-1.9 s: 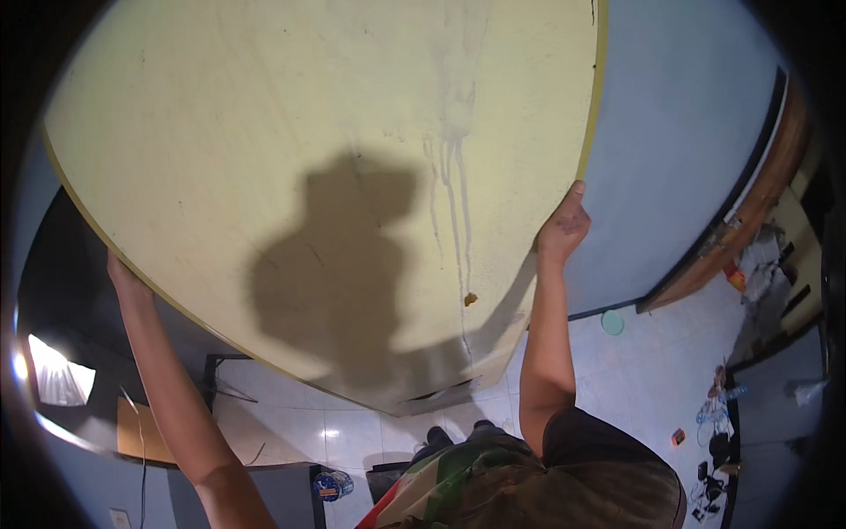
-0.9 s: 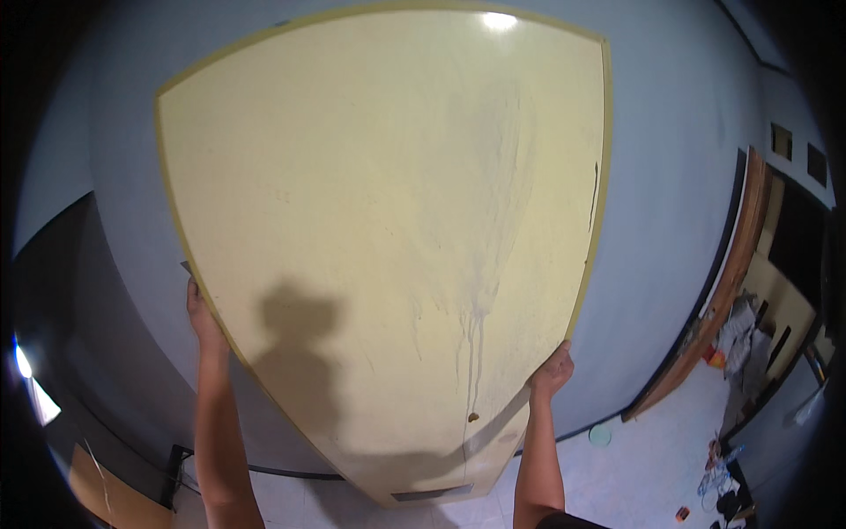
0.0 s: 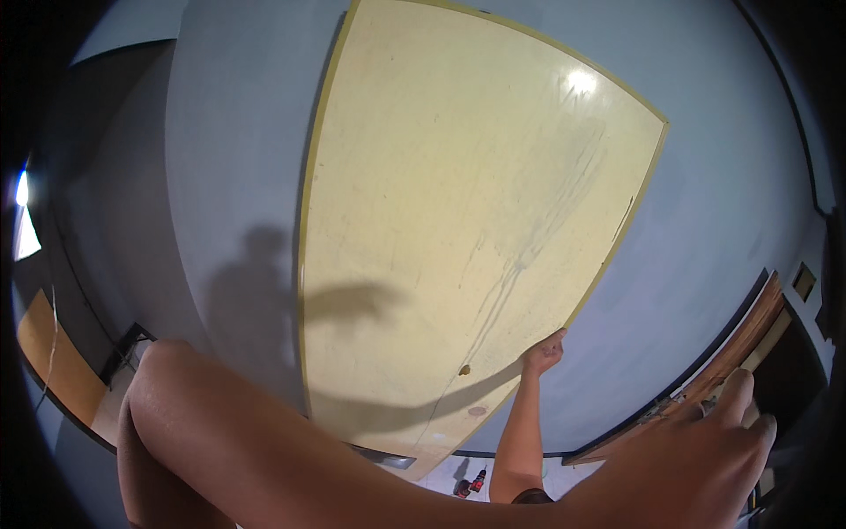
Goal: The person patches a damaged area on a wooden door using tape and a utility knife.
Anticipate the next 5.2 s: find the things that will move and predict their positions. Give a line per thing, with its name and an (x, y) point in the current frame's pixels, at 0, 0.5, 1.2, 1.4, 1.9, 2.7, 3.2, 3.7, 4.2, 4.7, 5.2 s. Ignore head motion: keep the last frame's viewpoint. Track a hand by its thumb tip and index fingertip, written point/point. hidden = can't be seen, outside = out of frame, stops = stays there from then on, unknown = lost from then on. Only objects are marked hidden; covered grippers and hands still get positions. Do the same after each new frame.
yellow wooden door: (430, 284) (428, 279) (424, 260) (432, 272) (415, 293) stops
utility knife blade: (707, 407) (656, 376) (580, 332) (410, 347) (400, 464) outside outside outside outside outside outside
left hand: (719, 507)/(693, 515) (665, 468)/(645, 470) (537, 347)/(539, 335) (407, 360)/(412, 353) (277, 518)/(274, 515) outside outside outside outside outside outside
right hand: (567, 329)/(548, 330) (564, 326)/(548, 324) (556, 314)/(542, 311) (555, 322)/(541, 320) (485, 468)/(481, 480) outside outside outside outside outside outside

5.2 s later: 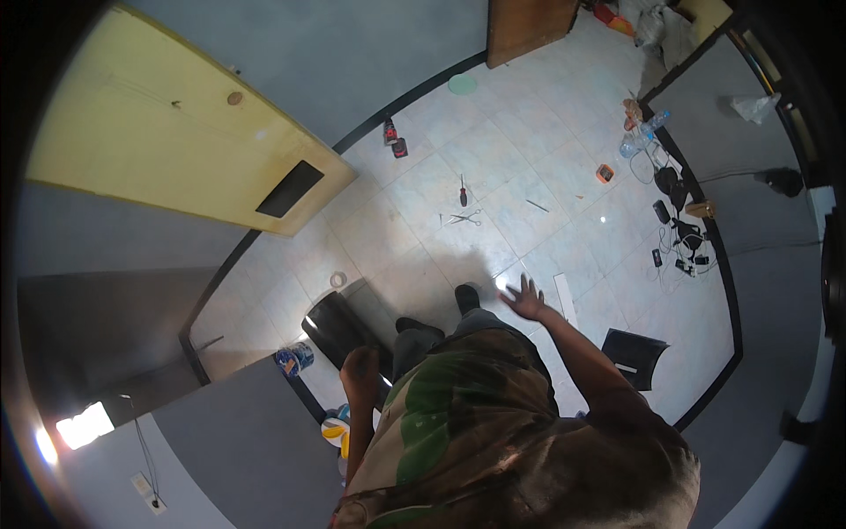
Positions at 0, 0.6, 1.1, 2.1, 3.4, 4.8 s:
roll of masking tape: (338, 279) (338, 279) (338, 279) (336, 275) (219, 173) (193, 113)
utility knife blade: (386, 381) (369, 363) (321, 326) (442, 216) hidden hidden
left hand: (373, 354)/(371, 349) (360, 355)/(356, 351) (319, 335)/(318, 332) (345, 271)/(340, 282) (230, 169)/(232, 164) (184, 110)/(183, 108)
right hand: (496, 297)/(507, 285) (479, 273)/(496, 264) (444, 286)/(458, 279) (435, 213)/(440, 214) (217, 160)/(217, 158) (164, 92)/(166, 87)

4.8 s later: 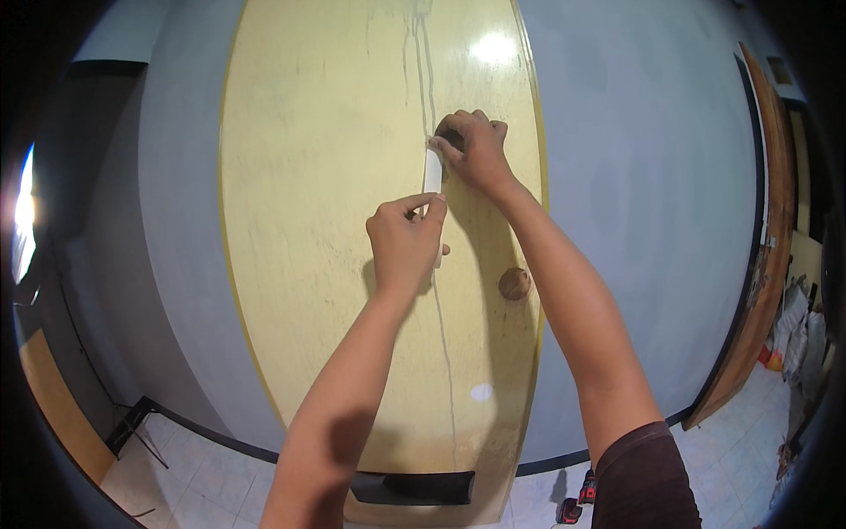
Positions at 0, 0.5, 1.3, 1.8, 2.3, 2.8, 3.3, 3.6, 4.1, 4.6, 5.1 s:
roll of masking tape: (434, 235) (430, 238) (445, 246) (450, 249) (438, 245) (436, 241) (432, 238) (432, 238) (433, 240) (433, 239) (424, 253)
left hand: (441, 199)/(434, 200) (440, 193)/(430, 201) (452, 200)/(444, 208) (449, 207)/(442, 210) (439, 199)/(438, 209) (433, 199)/(432, 211) (433, 196)/(434, 218) (432, 197)/(432, 220) (432, 195)/(434, 219) (433, 198)/(436, 210) (430, 209)/(428, 225)
right hand: (433, 143)/(441, 141) (431, 142)/(439, 138) (444, 140)/(450, 136) (435, 148)/(445, 146) (431, 145)/(442, 143) (429, 144)/(442, 142) (431, 138)/(461, 115) (422, 151)/(468, 104) (421, 187)/(471, 117) stops

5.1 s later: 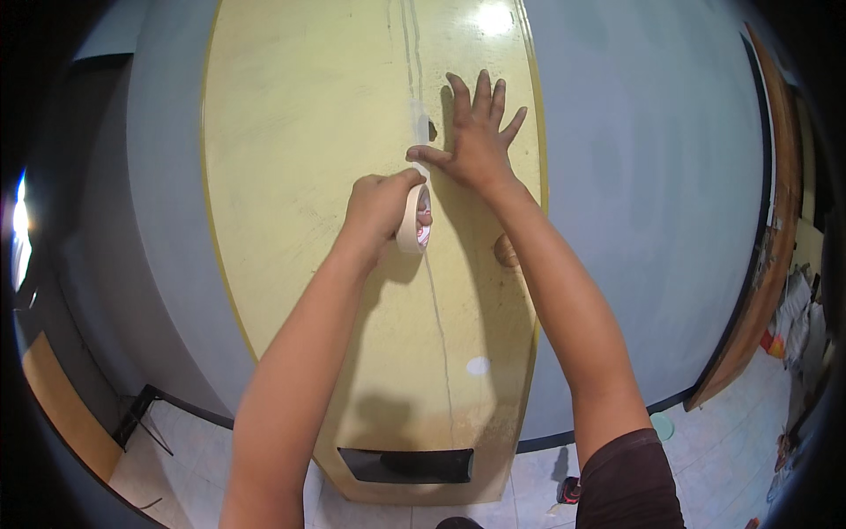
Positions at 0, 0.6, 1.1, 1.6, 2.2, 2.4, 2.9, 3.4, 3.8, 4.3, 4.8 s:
roll of masking tape: (415, 218) (411, 212) (418, 216) (457, 272) (411, 399) (425, 304) (449, 241) (439, 243) (447, 242) (435, 239) (447, 228)
left hand: (419, 171)/(418, 189) (416, 164)/(421, 181) (414, 164)/(418, 179) (452, 230)/(454, 246) (412, 350)/(416, 368) (425, 260)/(427, 270) (461, 202)/(445, 195) (442, 222)/(427, 207) (444, 223)/(452, 242) (437, 212)/(425, 193) (446, 211)/(430, 188)
right hand: (412, 154)/(456, 76) (419, 159)/(416, 97) (413, 152)/(417, 84) (418, 155)/(417, 97) (414, 180)/(440, 94) (443, 152)/(459, 127) (454, 177)/(459, 184) (430, 99)/(438, 95) (436, 91)/(437, 90) stops

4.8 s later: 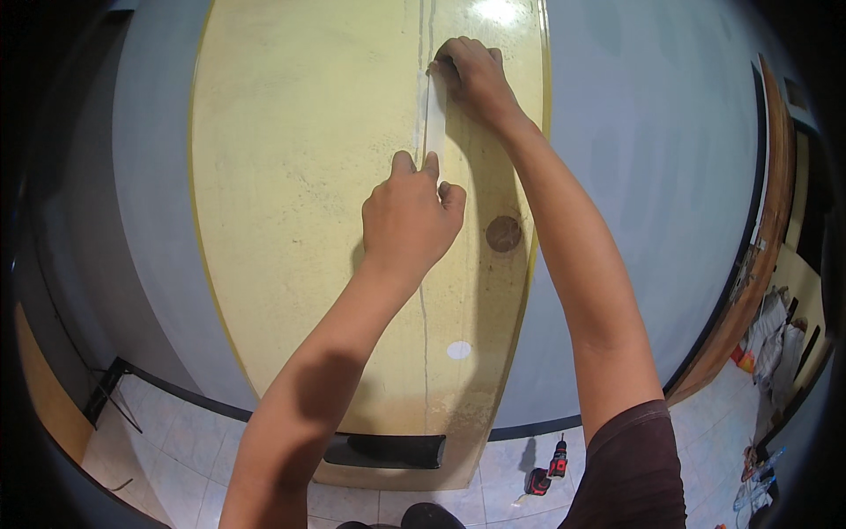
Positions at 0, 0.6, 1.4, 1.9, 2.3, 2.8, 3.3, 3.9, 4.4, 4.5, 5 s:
roll of masking tape: (440, 205) hidden hidden hidden hidden (428, 221) (448, 200) (508, 381) hidden hidden hidden
left hand: (442, 188)/(426, 163) (447, 184)/(428, 163) (452, 187)/(432, 173) (450, 185)/(431, 168) (452, 188)/(434, 166) (440, 164)/(431, 178) (436, 150)/(448, 164) (503, 317)/(507, 339) outside outside outside
right hand: (437, 65)/(441, 61) (435, 65)/(439, 60) (449, 178)/(429, 137) (429, 112)/(420, 64) (431, 101)/(432, 58) (432, 140)/(435, 64) (436, 143)/(438, 62) (435, 149)/(452, 77) (504, 347)/(533, 314) (513, 442)/(533, 420) outside

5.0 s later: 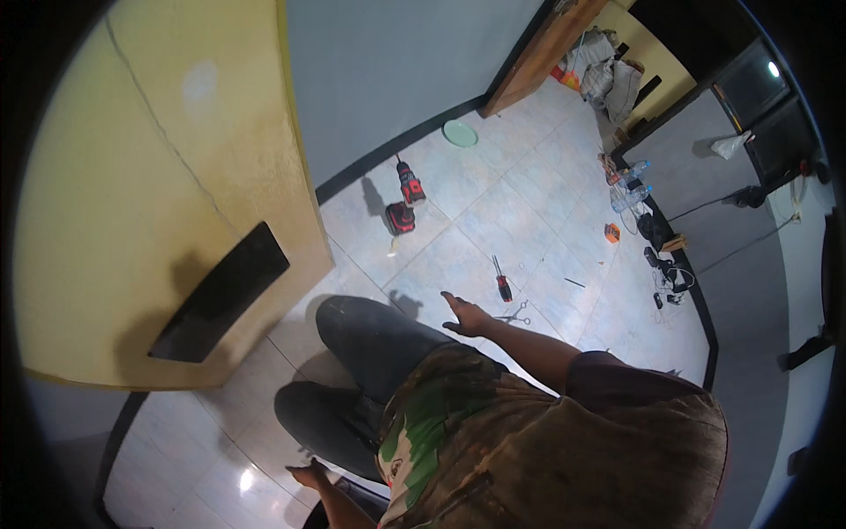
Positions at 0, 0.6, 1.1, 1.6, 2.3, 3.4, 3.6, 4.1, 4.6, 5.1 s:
left hand: (310, 456)/(282, 465) (321, 483)/(303, 491) (305, 474)/(283, 474) (301, 453)/(281, 458) unknown
right hand: (444, 327)/(444, 291) (468, 336)/(474, 326) (455, 331)/(464, 331) (451, 332)/(456, 334) unknown

